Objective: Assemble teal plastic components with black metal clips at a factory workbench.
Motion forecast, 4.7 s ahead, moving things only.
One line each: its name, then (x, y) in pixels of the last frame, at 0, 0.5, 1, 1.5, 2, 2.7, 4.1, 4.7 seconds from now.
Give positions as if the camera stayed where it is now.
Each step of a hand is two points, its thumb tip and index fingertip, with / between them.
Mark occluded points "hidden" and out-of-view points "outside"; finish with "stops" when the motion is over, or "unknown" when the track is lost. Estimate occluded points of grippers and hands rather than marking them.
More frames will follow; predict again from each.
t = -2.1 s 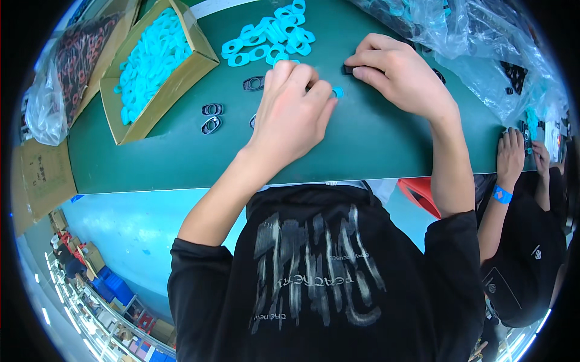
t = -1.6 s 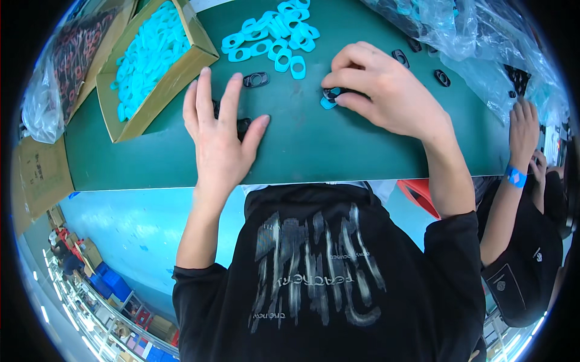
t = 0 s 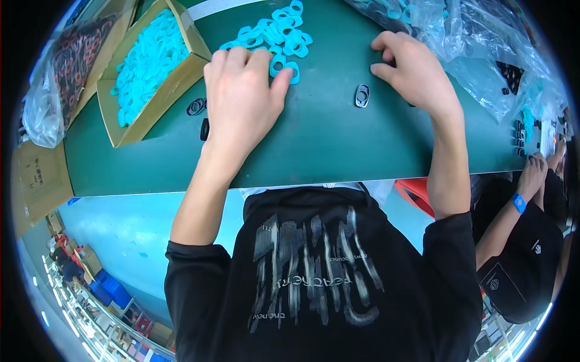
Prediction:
black oval clip: (251, 117) (198, 133) stops
teal oval plastic piece: hidden (318, 121) (313, 118) (297, 117) hidden hidden hidden hidden
black oval clip: (376, 61) (359, 60) (336, 59) (310, 112) (303, 114) (299, 114) (281, 116) (281, 114)
black oval clip: (362, 95) (362, 95) (362, 95) (362, 95) (362, 95) (347, 79) (327, 98) (334, 94)
teal oval plastic piece: (292, 72) (292, 72) (292, 72) (292, 72) (292, 72) (292, 72) (323, 99) (329, 98)
left hand: (277, 73)/(267, 62) (314, 134)/(313, 115) (308, 130)/(318, 107) (305, 131)/(304, 100) (299, 126)/(299, 106) (297, 127)/(295, 111) (277, 125)/(277, 107) (278, 124)/(278, 107)
right hand: (378, 60)/(377, 43) (372, 73)/(373, 53) (340, 67)/(335, 50) (321, 119)/(315, 102) (378, 90)/(356, 63) (350, 90)/(342, 73) (335, 105)/(324, 90) (344, 105)/(334, 90)

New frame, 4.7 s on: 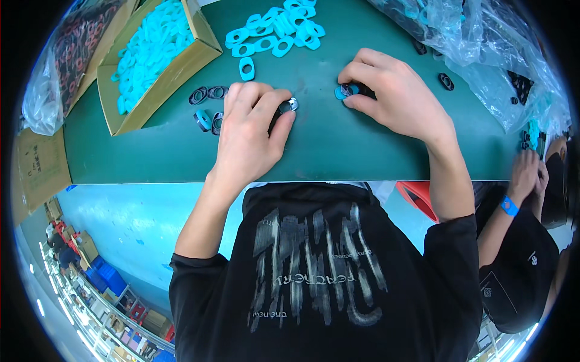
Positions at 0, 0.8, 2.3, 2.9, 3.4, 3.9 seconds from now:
black oval clip: (288, 105) (285, 114) (236, 125) stops
left hand: (285, 115)/(286, 97) (288, 122)/(284, 102) (277, 43)/(252, 54) (283, 47)/(261, 53) (297, 58)/(282, 54) (287, 137)/(294, 113)
right hand: (354, 100)/(345, 84) (339, 110)/(341, 94) (360, 100)/(355, 81) (362, 101)/(360, 82) (367, 100)/(363, 82) (428, 109)/(439, 90)

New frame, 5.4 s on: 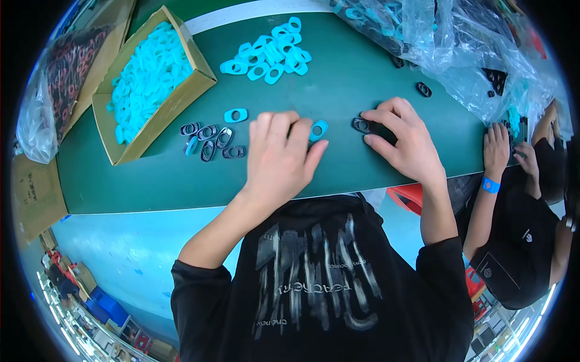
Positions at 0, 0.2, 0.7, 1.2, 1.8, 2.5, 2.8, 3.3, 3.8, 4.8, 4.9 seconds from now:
black oval clip: (363, 125) (356, 124) (315, 137) (319, 138) (326, 139) (274, 134) (246, 133) stops
black oval clip: (423, 89) (423, 89) (423, 89) (423, 89) (427, 94) (370, 127) (364, 122) (328, 136) (323, 134) hidden hidden
teal oval plastic piece: hidden hidden hidden hidden hidden (314, 115) (323, 132) (316, 135) hidden hidden hidden
black oval clip: (397, 61) (397, 61) (397, 61) (397, 61) (397, 61) (397, 61) (397, 61) (397, 61) (397, 61) (387, 68) (361, 92)
left hand: (311, 141)/(310, 126) (315, 146)/(319, 125) (298, 151)/(299, 140) (304, 152)/(306, 134) (314, 151)/(321, 136) (300, 120)/(298, 118) (314, 149)/(321, 133) (302, 147)/(314, 127) (300, 151)/(304, 137) (247, 122)/(250, 100) (280, 87)/(282, 64)
right hand: (371, 138)/(368, 116) (360, 137)/(357, 117) (330, 147)/(323, 128) (332, 149)/(326, 129) (418, 89)/(424, 76) (377, 138)/(372, 117) (373, 135)/(369, 113) (337, 148)/(329, 129) (333, 144)/(323, 127) (385, 77)/(391, 69) (367, 101)/(371, 93)

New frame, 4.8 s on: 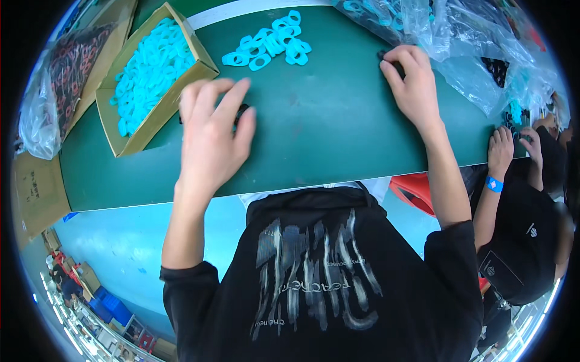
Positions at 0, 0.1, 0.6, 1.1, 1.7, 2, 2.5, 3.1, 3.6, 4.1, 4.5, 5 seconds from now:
black oval clip: (385, 58) (360, 82) (362, 123) (362, 122) (363, 119) (362, 116) (360, 107) (326, 120) (325, 119) (329, 126) (257, 122) hidden
teal oval plastic piece: hidden hidden (317, 89) (318, 102) (319, 118) (314, 114) (320, 118) (319, 120) (317, 120) (286, 120) (261, 121) hidden
left hand: (247, 113)/(250, 91) (279, 78)/(281, 56) (300, 66)/(296, 62) (308, 110)/(311, 98) (304, 125)/(308, 117) (294, 115)/(293, 105) (315, 132)/(310, 123) (307, 132)/(304, 112) (291, 136)/(287, 120) (323, 135)/(331, 105) (249, 108)/(255, 96) (322, 97)/(321, 90)
right hand: (384, 67)/(389, 60) (367, 91)/(370, 83) (363, 134)/(362, 116) (362, 133)/(360, 116) (366, 129)/(361, 111) (362, 128)/(360, 108) (362, 118)/(363, 99) (333, 130)/(327, 111) (329, 129)/(324, 112) (339, 133)/(334, 101) (423, 50)/(431, 44) (411, 82)/(414, 66)

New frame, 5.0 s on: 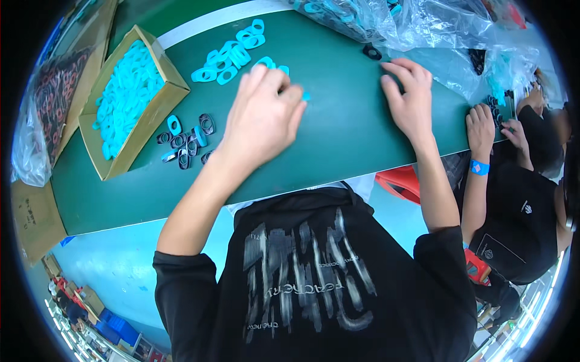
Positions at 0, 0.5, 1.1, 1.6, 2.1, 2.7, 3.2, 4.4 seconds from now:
teal oval plastic piece: (305, 96) (311, 118) (317, 137) (314, 130) (311, 124) hidden hidden hidden
black oval clip: (372, 52) (372, 57) (345, 100) (338, 98) (328, 112) (311, 122) (312, 123) hidden
left hand: (296, 102)/(294, 95) (301, 127)/(304, 111) (308, 140)/(313, 125) (321, 140)/(327, 124) (304, 138)/(310, 113) (309, 134)/(303, 124) (309, 137)/(305, 127) (275, 103)/(281, 95)
right hand: (387, 77)/(389, 61) (373, 64)/(379, 56) (348, 110)/(343, 89) (349, 99)/(342, 87) (338, 110)/(336, 103) (327, 98)/(326, 94) (326, 97)/(326, 93) (340, 114)/(331, 93)

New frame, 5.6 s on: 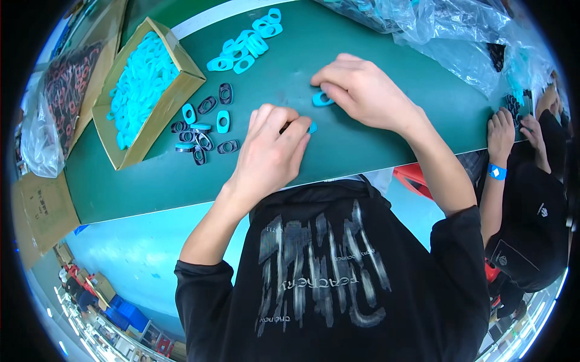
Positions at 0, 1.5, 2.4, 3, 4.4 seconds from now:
teal oval plastic piece: (323, 98) hidden (344, 106) stops
teal oval plastic piece: (311, 128) hidden (321, 118) (321, 118) hidden
black oval clip: hidden hidden hidden (290, 122) (325, 121)
black oval clip: hidden hidden (371, 107) (371, 118) (361, 131)
left hand: (305, 139)/(309, 123) (341, 142)/(350, 112) (313, 75)/(320, 56) (283, 133)/(293, 113) (315, 131)/(322, 119)
right hand: (324, 91)/(320, 85) (412, 51)/(422, 34) (386, 114)/(387, 90) (378, 129)/(376, 112) (366, 142)/(364, 124)

